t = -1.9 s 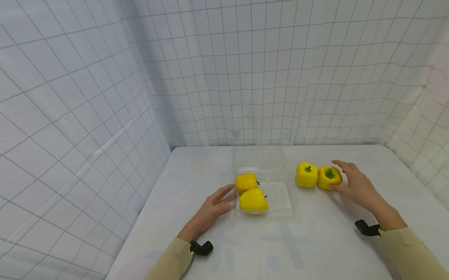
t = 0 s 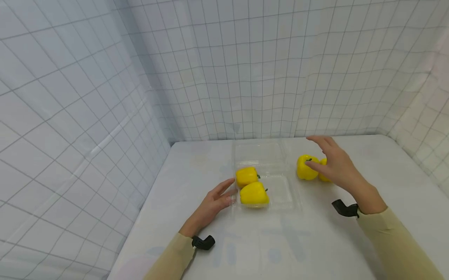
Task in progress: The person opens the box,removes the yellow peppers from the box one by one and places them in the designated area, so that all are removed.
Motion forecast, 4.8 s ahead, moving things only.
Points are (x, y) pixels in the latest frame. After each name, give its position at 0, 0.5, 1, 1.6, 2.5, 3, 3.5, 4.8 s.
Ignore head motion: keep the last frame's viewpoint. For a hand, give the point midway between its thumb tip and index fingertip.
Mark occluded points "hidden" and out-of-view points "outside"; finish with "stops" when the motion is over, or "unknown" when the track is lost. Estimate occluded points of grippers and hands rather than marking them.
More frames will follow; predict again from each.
right hand: (300, 151) (291, 155) (283, 161) (270, 171) (257, 186) (255, 188) (253, 190) (251, 190)

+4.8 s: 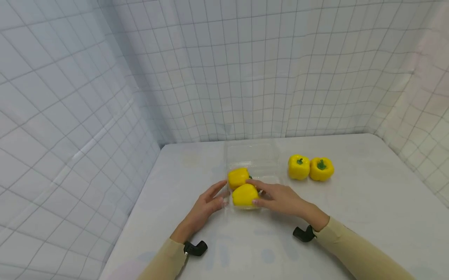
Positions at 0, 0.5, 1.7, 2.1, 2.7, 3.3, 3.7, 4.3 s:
yellow bell pepper: (246, 196) (246, 196) (249, 193) (252, 190) (266, 182) (282, 175) (289, 174) (299, 175)
right hand: (243, 191) (243, 193) (245, 189) (247, 187) (261, 180) (278, 173) (284, 173) (294, 172)

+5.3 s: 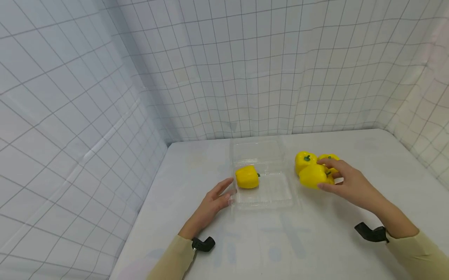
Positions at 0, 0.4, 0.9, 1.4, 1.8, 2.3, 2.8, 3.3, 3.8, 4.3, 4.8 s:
yellow bell pepper: (314, 177) (312, 181) (310, 183) (308, 183) (306, 184) (307, 182) (305, 183) stops
right hand: (310, 174) (304, 179) (300, 181) (298, 180) (298, 181) (298, 180) (297, 180) (296, 180) (294, 177) (272, 168) (254, 171)

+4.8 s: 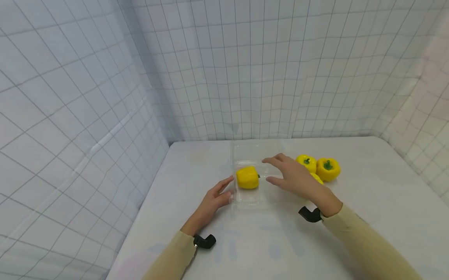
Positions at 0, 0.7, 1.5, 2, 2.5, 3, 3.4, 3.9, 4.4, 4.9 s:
yellow bell pepper: (248, 177) (248, 177) (246, 179) (246, 179) (246, 179) (247, 180) (248, 176) (249, 173) (255, 170) (262, 168)
right hand: (257, 171) (242, 177) (236, 181) (237, 180) (240, 179) (239, 180) (239, 177) (241, 173) (247, 170) (253, 167)

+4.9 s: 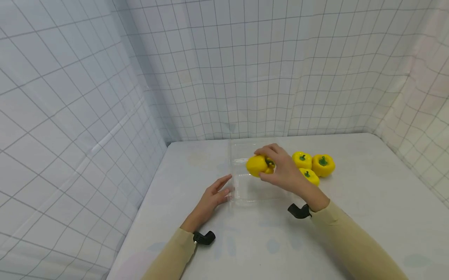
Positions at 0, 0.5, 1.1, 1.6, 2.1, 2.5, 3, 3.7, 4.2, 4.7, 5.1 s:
yellow bell pepper: (260, 166) (269, 168) (281, 168) (293, 166) (309, 165) (320, 166) (329, 171) (327, 172) stops
right hand: (250, 164) (259, 166) (272, 166) (284, 164) (298, 164) (309, 165) (319, 169) (317, 169) stops

